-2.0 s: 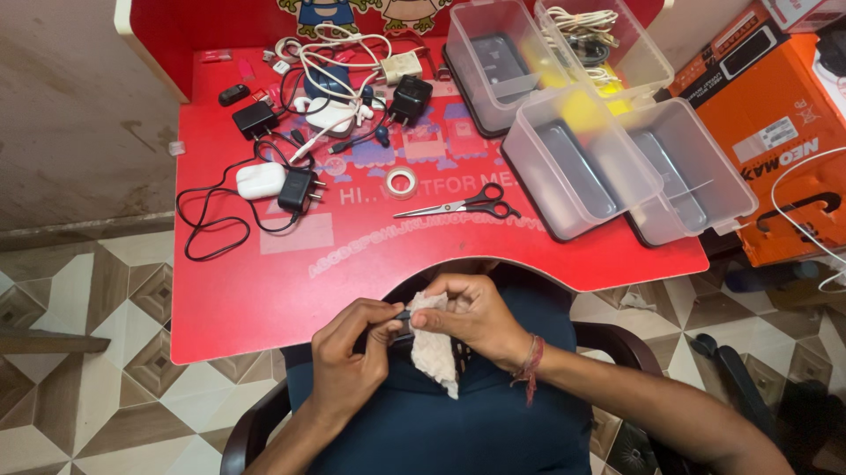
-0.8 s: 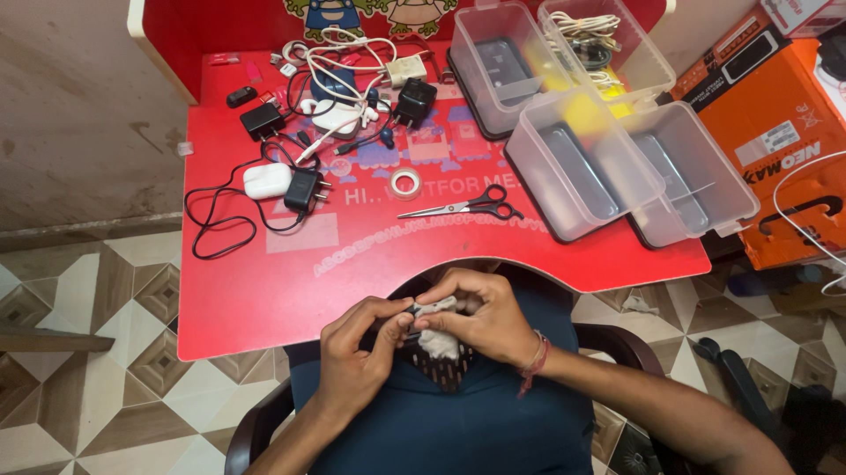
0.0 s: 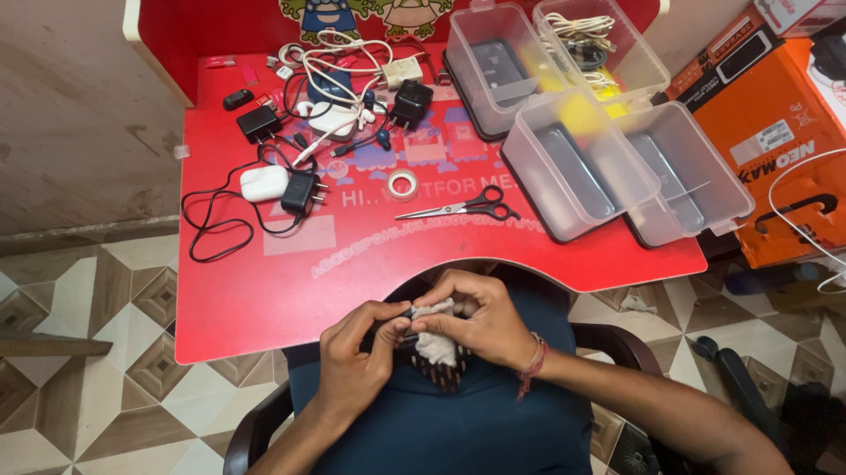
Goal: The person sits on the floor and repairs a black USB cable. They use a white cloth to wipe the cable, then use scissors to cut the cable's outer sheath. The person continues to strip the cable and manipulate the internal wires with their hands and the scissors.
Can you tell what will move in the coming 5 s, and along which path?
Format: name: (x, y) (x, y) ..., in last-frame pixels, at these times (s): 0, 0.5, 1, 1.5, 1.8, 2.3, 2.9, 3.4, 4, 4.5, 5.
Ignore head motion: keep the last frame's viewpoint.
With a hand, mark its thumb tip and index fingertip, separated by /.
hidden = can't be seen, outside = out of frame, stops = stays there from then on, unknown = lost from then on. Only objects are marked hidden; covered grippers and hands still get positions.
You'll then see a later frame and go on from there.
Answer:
white cloth: (435, 336) (435, 336) (437, 336) (437, 340) (438, 336) (436, 326) stops

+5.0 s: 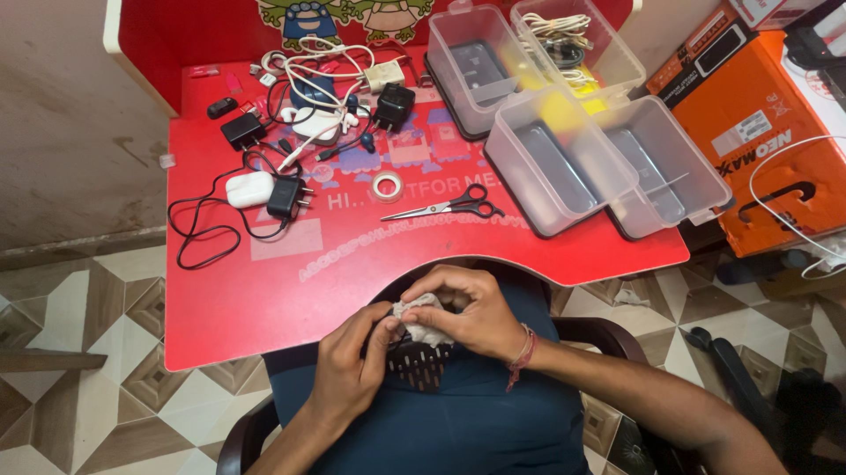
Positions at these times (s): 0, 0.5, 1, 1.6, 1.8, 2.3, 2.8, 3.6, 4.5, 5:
left hand: (390, 320)/(391, 308) (391, 317)/(393, 307) (389, 316)/(393, 310) (391, 317)/(392, 307) (394, 320)/(392, 309) (394, 320)/(392, 311) (395, 321)/(394, 313) (400, 325)/(396, 318) stops

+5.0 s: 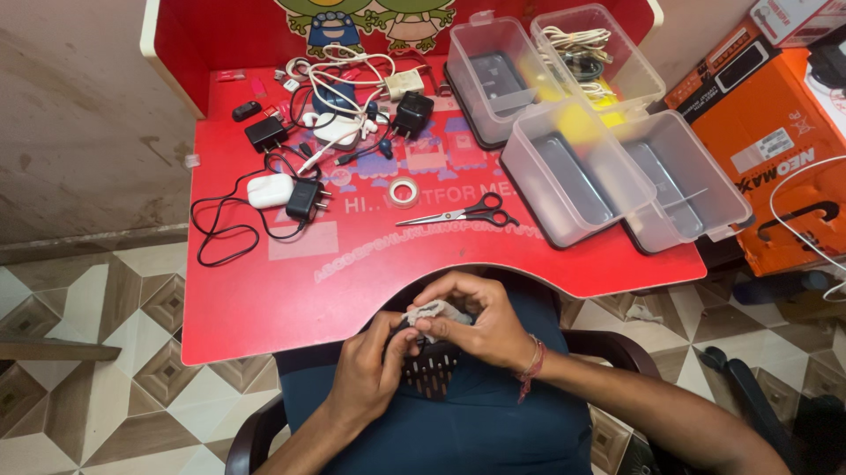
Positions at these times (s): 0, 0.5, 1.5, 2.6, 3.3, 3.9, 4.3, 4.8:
white cloth: (438, 315) (437, 314) (438, 308) (460, 275) (457, 272) (457, 278) stops
black USB cable: (400, 326) (404, 330) (403, 318) (423, 274) stops
left hand: (409, 330)/(409, 327) (410, 331)/(410, 330) (407, 326)/(404, 314) (425, 284)/(424, 273) (423, 283)/(423, 273) (427, 288)/(424, 273) (427, 288)/(424, 277) (425, 288)/(421, 279)
right hand: (425, 325)/(421, 305) (422, 323)/(423, 308) (428, 319)/(423, 300) (447, 276)/(445, 254) (453, 270)/(450, 248) (445, 275)/(442, 261) (454, 268)/(450, 253) (446, 275)/(441, 259)

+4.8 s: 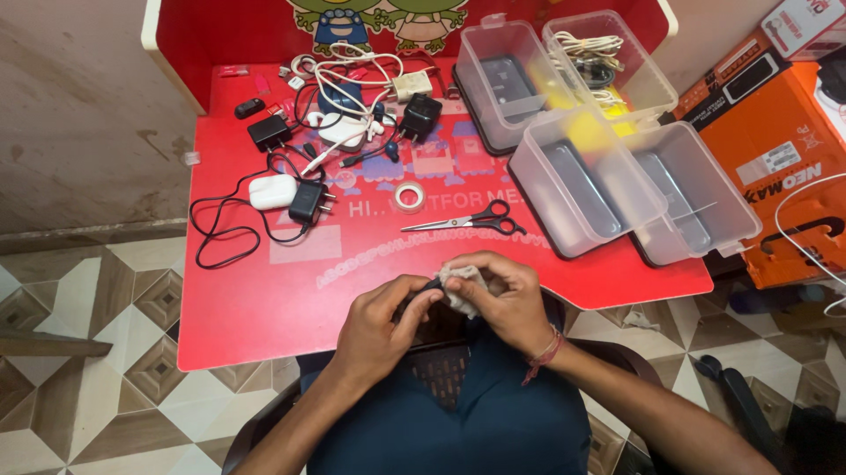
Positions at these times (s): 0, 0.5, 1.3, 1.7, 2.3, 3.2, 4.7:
white cloth: (463, 288) (463, 287) (466, 287) (468, 285) (468, 282) (470, 292) (484, 275)
black USB cable: (431, 285) (430, 285) (433, 285) (434, 285) (434, 281) (432, 285) (448, 290)
left hand: (434, 298)/(430, 288) (434, 298)/(432, 289) (437, 299)/(433, 289) (437, 300)/(433, 289) (434, 296)/(432, 286) (418, 278)/(415, 315) (435, 304)/(437, 305)
right hand: (455, 284)/(450, 267) (453, 285)/(449, 264) (456, 285)/(453, 265) (459, 280)/(458, 262) (459, 276)/(457, 255) (467, 285)/(474, 270) (483, 263)/(481, 256)

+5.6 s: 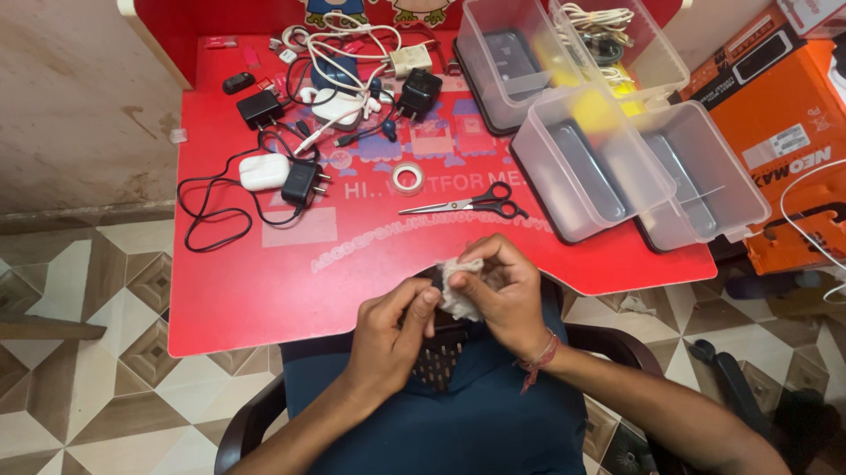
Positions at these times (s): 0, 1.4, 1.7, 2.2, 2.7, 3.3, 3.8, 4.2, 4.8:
white cloth: (460, 288) (458, 278) (453, 282) (444, 319) (436, 332) (435, 334) (448, 319) (440, 327) (430, 386)
black USB cable: (435, 281) (427, 277) (426, 280) (428, 289) (429, 297) (419, 299) (425, 283) (421, 293) (371, 309)
left hand: (433, 291)/(440, 295) (439, 302)/(449, 296) (434, 301)/(441, 293) (421, 290)/(432, 277) (421, 291)/(430, 282) (411, 283)/(420, 286) (426, 287)/(441, 283) (407, 283)/(428, 290) (297, 240)/(321, 239)
right hand: (454, 277)/(465, 264) (444, 285)/(446, 267) (443, 292)/(449, 272) (434, 299)/(432, 285) (422, 315)/(413, 293) (425, 314)/(412, 315) (443, 296)/(429, 322) (435, 310)/(427, 336) (421, 376)/(440, 390)

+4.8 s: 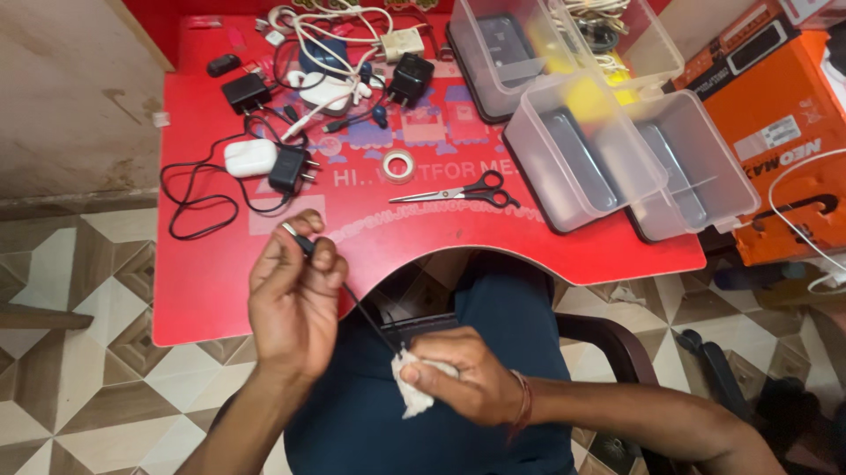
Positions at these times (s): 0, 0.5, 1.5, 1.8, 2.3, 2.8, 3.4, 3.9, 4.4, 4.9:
white cloth: (416, 381) (431, 354) (458, 303) (446, 329) (438, 357) (440, 327) (449, 334) (446, 267) (363, 229) (363, 229)
black USB cable: (357, 303) (229, 300) (394, 296) (393, 317) (378, 348) (374, 349) (392, 342) (364, 336) (389, 325) (474, 310)
left hand: (280, 233)/(305, 232) (64, 159)/(87, 166) (416, 297)/(418, 252) (410, 309)/(412, 310) (347, 285)/(358, 310) (322, 287)/(335, 316) (419, 330)/(417, 309) (351, 307)/(351, 311) (359, 292)/(376, 300) (465, 405)/(460, 323)
right hand: (407, 371)/(426, 384) outside/(433, 472) (451, 293)/(458, 309) (434, 319)/(439, 329) (425, 346)/(439, 356) (430, 328)/(434, 324) (432, 338)/(456, 334) (446, 270)/(435, 259) (400, 298)/(374, 259) (497, 271)/(479, 292)

